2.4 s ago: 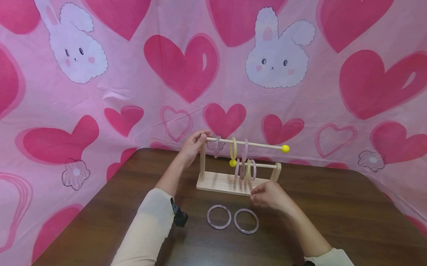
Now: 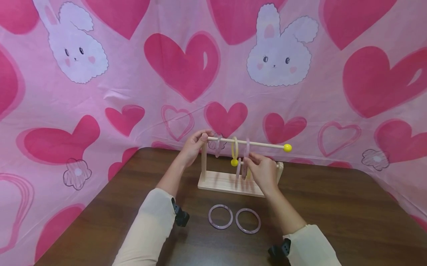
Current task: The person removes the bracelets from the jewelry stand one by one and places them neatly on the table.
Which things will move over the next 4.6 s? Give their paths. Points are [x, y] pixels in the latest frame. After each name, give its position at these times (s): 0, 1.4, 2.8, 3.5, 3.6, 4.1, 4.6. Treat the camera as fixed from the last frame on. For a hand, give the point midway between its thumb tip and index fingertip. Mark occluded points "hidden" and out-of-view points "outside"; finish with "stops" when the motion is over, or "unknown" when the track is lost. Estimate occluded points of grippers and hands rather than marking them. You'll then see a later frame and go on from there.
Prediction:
pale pink bangle bracelet: [248, 149] [249, 149] [258, 148] [261, 149] [261, 149] [265, 150] [270, 150]
right hand: [247, 156] [250, 155] [260, 156] [263, 157] [264, 157] [267, 157] [273, 157]

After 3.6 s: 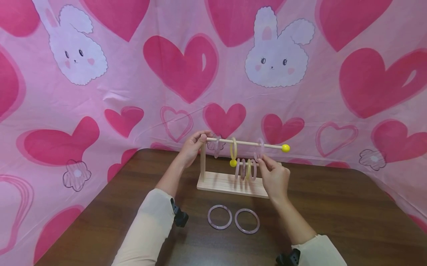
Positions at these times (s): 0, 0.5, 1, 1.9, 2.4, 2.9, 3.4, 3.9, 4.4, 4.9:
pale pink bangle bracelet: [260, 149] [263, 151] [268, 150] [277, 151] [282, 151] [286, 151] [290, 153] [294, 154] [296, 156] [296, 161]
right hand: [262, 157] [265, 157] [271, 157] [280, 157] [284, 158] [289, 158] [295, 159] [298, 160] [303, 162] [305, 168]

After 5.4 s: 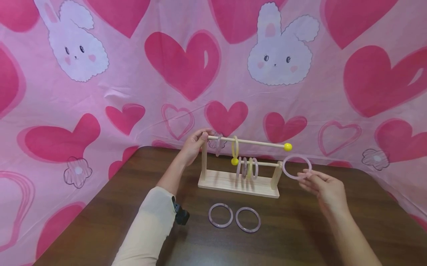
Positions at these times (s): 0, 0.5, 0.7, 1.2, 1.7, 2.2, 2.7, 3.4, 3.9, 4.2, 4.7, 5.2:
pale pink bangle bracelet: [297, 167] [291, 171] [290, 174] [286, 185] [282, 194] [281, 204] [280, 212] [279, 218] [280, 221] [277, 223] stops
right hand: [307, 173] [302, 177] [301, 179] [296, 189] [293, 197] [293, 205] [291, 212] [290, 219] [292, 221] [294, 221] [294, 220] [292, 217]

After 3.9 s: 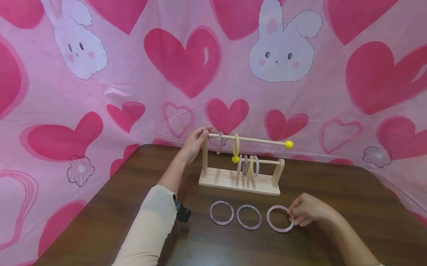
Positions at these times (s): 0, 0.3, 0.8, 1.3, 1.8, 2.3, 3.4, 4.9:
right hand: [293, 219] [295, 219] [295, 218] [293, 215] [283, 203] [271, 182] [242, 153] [239, 147]

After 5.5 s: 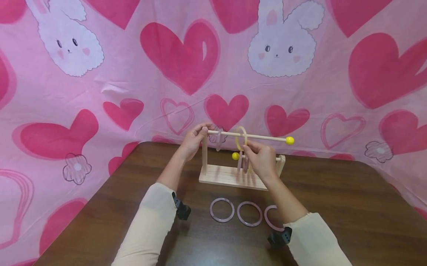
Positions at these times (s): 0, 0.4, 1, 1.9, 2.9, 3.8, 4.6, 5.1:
yellow bangle bracelet: [242, 138] [247, 137] [256, 134] [263, 138] [269, 141] [277, 142] [281, 143] [285, 145]
right hand: [244, 144] [251, 143] [259, 139] [266, 142] [273, 146] [281, 147] [286, 149] [289, 149]

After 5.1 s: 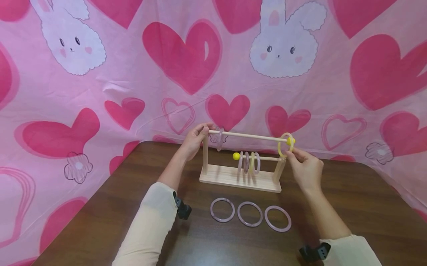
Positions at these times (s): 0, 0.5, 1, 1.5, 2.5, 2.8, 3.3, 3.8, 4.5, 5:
yellow bangle bracelet: [286, 146] [290, 146] [293, 146] [295, 150] [300, 165] [301, 167] [301, 179] [305, 192] [310, 209] [311, 225]
right hand: [290, 150] [295, 150] [299, 151] [304, 155] [312, 167] [314, 170] [312, 179] [317, 192] [322, 209] [324, 223]

